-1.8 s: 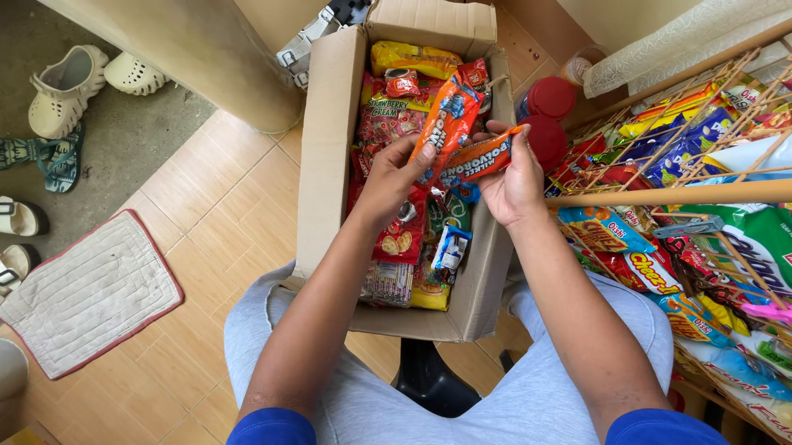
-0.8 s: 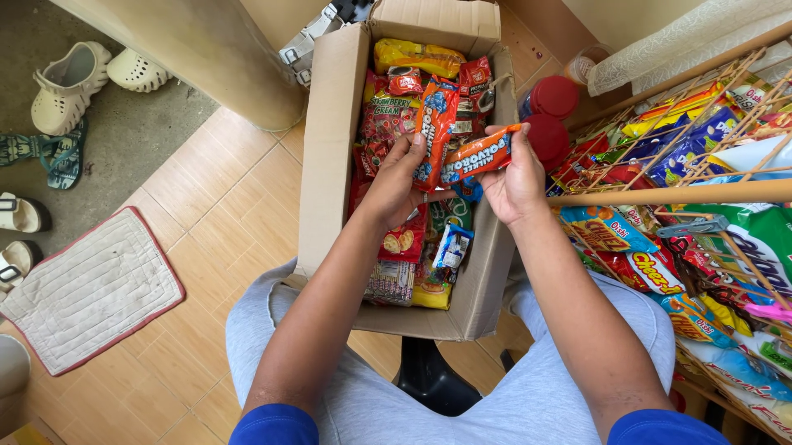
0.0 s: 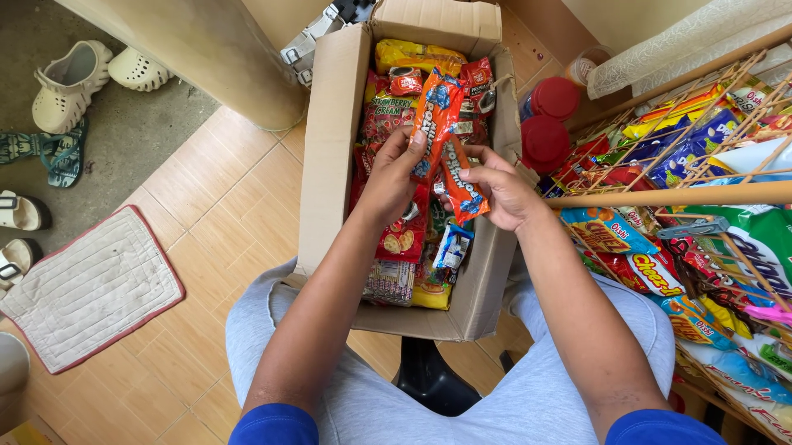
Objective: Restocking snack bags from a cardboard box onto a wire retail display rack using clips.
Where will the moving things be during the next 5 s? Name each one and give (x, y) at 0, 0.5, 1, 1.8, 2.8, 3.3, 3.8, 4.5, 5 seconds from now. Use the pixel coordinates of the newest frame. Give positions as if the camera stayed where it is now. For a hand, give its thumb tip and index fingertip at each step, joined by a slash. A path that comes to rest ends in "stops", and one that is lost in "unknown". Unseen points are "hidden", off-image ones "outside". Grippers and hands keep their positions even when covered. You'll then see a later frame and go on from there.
orange polvoron pack: (434, 121) (455, 140) (451, 137) (412, 138) (369, 157) (368, 155) hidden hidden (377, 156)
orange polvoron pack: (462, 180) (482, 156) (462, 175) (464, 175) (459, 179) (454, 177) (450, 175) (447, 179) (434, 190)
small round blue candy: hidden hidden hidden hidden hidden hidden (420, 159) (447, 178) (436, 196)
left hand: (416, 134)/(432, 133) (441, 151)/(436, 146) (436, 148)/(433, 149) (403, 149)/(403, 152) (391, 190)/(396, 173) (399, 195)/(402, 185) (423, 174)/(417, 154) (438, 168)/(424, 138) (382, 197)/(384, 170)
right hand: (464, 173)/(456, 151) (471, 171)/(465, 141) (486, 144)/(458, 142) (476, 147)/(453, 156) (466, 159)/(452, 163) (462, 157)/(451, 155) (458, 154)/(447, 153) (451, 160)/(433, 173) (439, 169)/(434, 159)

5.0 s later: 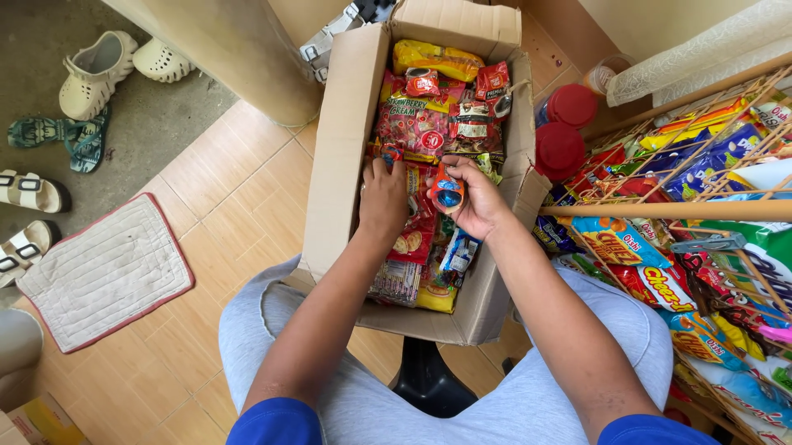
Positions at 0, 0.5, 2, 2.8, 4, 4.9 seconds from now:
orange polvoron pack: (389, 155) (399, 164) (464, 187) outside hidden outside
orange polvoron pack: (447, 190) (443, 193) (488, 169) outside hidden hidden
left hand: (393, 196)/(395, 169) (417, 186)/(392, 143) (453, 183)/(419, 160) outside/(688, 433) unknown
right hand: (452, 169)/(447, 159) (451, 172)/(448, 159) (489, 168)/(461, 166) outside unknown

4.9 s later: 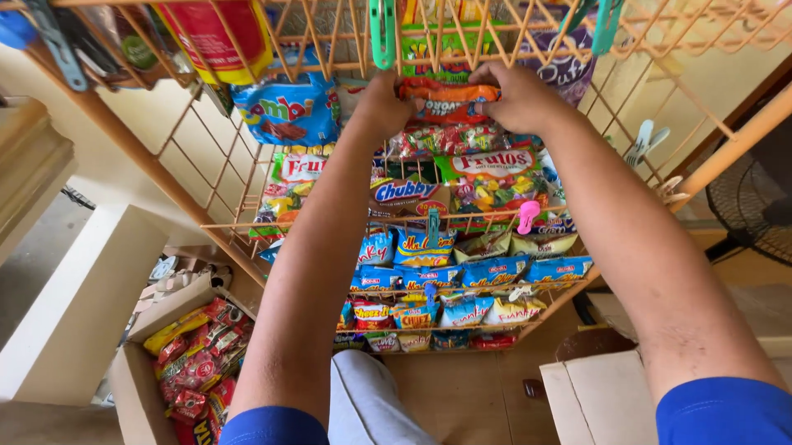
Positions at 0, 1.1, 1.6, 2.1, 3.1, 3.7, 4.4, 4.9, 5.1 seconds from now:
orange polvoron pack: (448, 101) (453, 106) (450, 113) (468, 85) (452, 105) (455, 103) (455, 103) hidden hidden
left hand: (424, 106)/(406, 85) (428, 128)/(415, 77) (434, 113)/(415, 90) (458, 113)/(455, 114) (420, 118)/(392, 78) (439, 176)/(428, 137) (170, 355)/(144, 325) (168, 433)/(158, 426) (188, 433)/(169, 422)
right hand: (475, 110)/(474, 82) (486, 89)/(488, 83) (458, 135)/(453, 88) (471, 91)/(492, 29) (483, 116)/(486, 97) (491, 122)/(497, 98) (183, 342)/(170, 304) (217, 384)/(213, 371) (218, 387)/(214, 381)

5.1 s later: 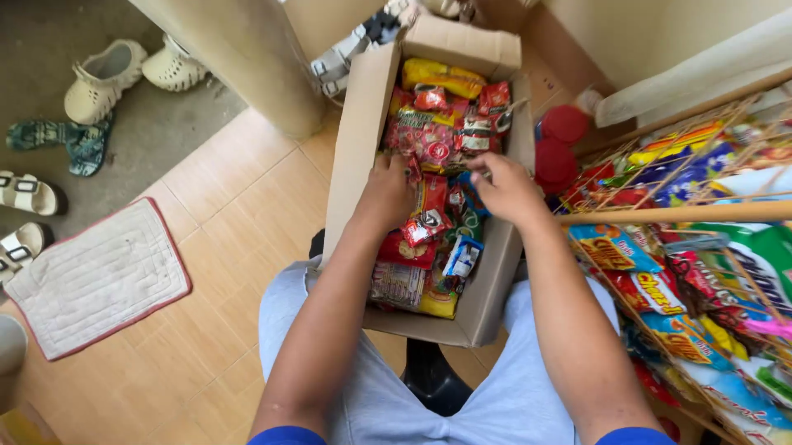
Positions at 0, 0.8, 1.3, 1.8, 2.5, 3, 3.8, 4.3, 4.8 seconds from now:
light blue and yellow snack bag: (469, 192) (461, 168) (459, 164) (442, 144) (438, 152) (416, 148) (485, 159) (521, 200) (453, 158)
red coffee sachet strip: (426, 224) (443, 182) (444, 195) (425, 216) stops
left hand: (413, 183)/(403, 155) (437, 216)/(434, 188) (436, 198)/(432, 173) (446, 168)/(445, 137) (451, 174)/(443, 149) (424, 139)/(427, 150) (461, 166)/(439, 154) (512, 246)/(512, 209) (440, 167)/(431, 148)
right hand: (474, 175)/(472, 163) (451, 193)/(468, 173) (458, 186)/(463, 171) (459, 196)/(454, 182) (452, 185)/(451, 172) (438, 194)/(431, 181) (490, 173)/(499, 155) (525, 210)/(536, 193) (470, 196)/(485, 164)

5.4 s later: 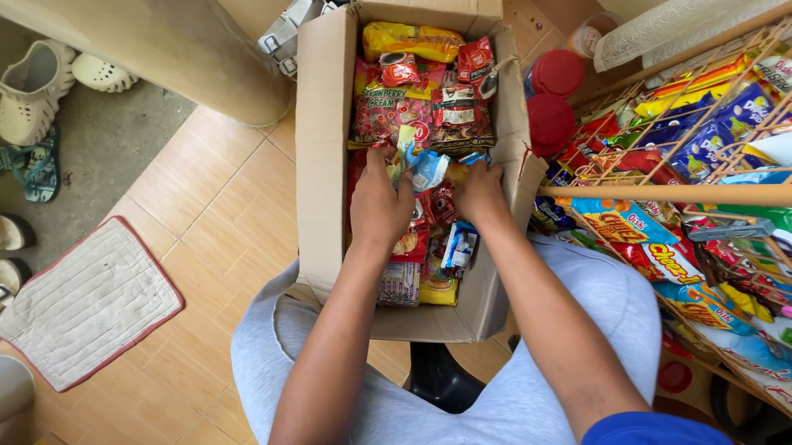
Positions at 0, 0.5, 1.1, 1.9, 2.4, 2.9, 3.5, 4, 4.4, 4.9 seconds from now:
small flat blue wrapped candy: (473, 158) (488, 158) (478, 155) hidden hidden hidden hidden hidden hidden (448, 166)
right hand: (460, 185)/(478, 162) (459, 172)/(470, 149) (460, 176)/(477, 158) (451, 180)/(475, 170) (435, 184)/(463, 172) (449, 173)/(456, 158) (444, 167)/(463, 152) (425, 167)/(457, 146) (428, 160)/(458, 146) (435, 163)/(455, 150)

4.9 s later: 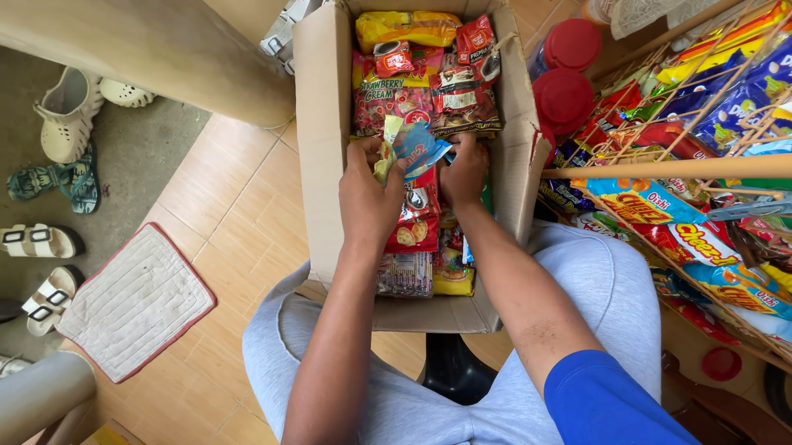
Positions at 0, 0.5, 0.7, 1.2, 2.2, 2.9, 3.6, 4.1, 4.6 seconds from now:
light blue and yellow snack bag: (412, 147) (412, 149) (411, 151) (402, 165) (446, 184) (431, 162) (419, 166) (436, 186) (486, 168)
small flat blue wrapped candy: (449, 156) (454, 159) (456, 160) (461, 164) (457, 183) hidden hidden (530, 186) hidden
cardboard box of snacks: (415, 156) (415, 156) (415, 156) (415, 156) (415, 156) (415, 156) (405, 162) (419, 149) (434, 123)
left hand: (399, 161)/(375, 142) (403, 164)/(377, 144) (401, 166)/(374, 145) (386, 173)/(360, 150) (436, 184)/(432, 160) (425, 193)/(424, 159) (438, 174)/(430, 163) (448, 192)/(435, 182) (494, 183)/(480, 164)
right hand: (436, 154)/(455, 138) (434, 149)/(452, 136) (435, 148)/(452, 136) (452, 168)/(462, 154) (463, 193)/(462, 172) (465, 156)/(465, 123) (489, 201)/(515, 169) (476, 212)/(482, 164) (519, 173)/(525, 170)

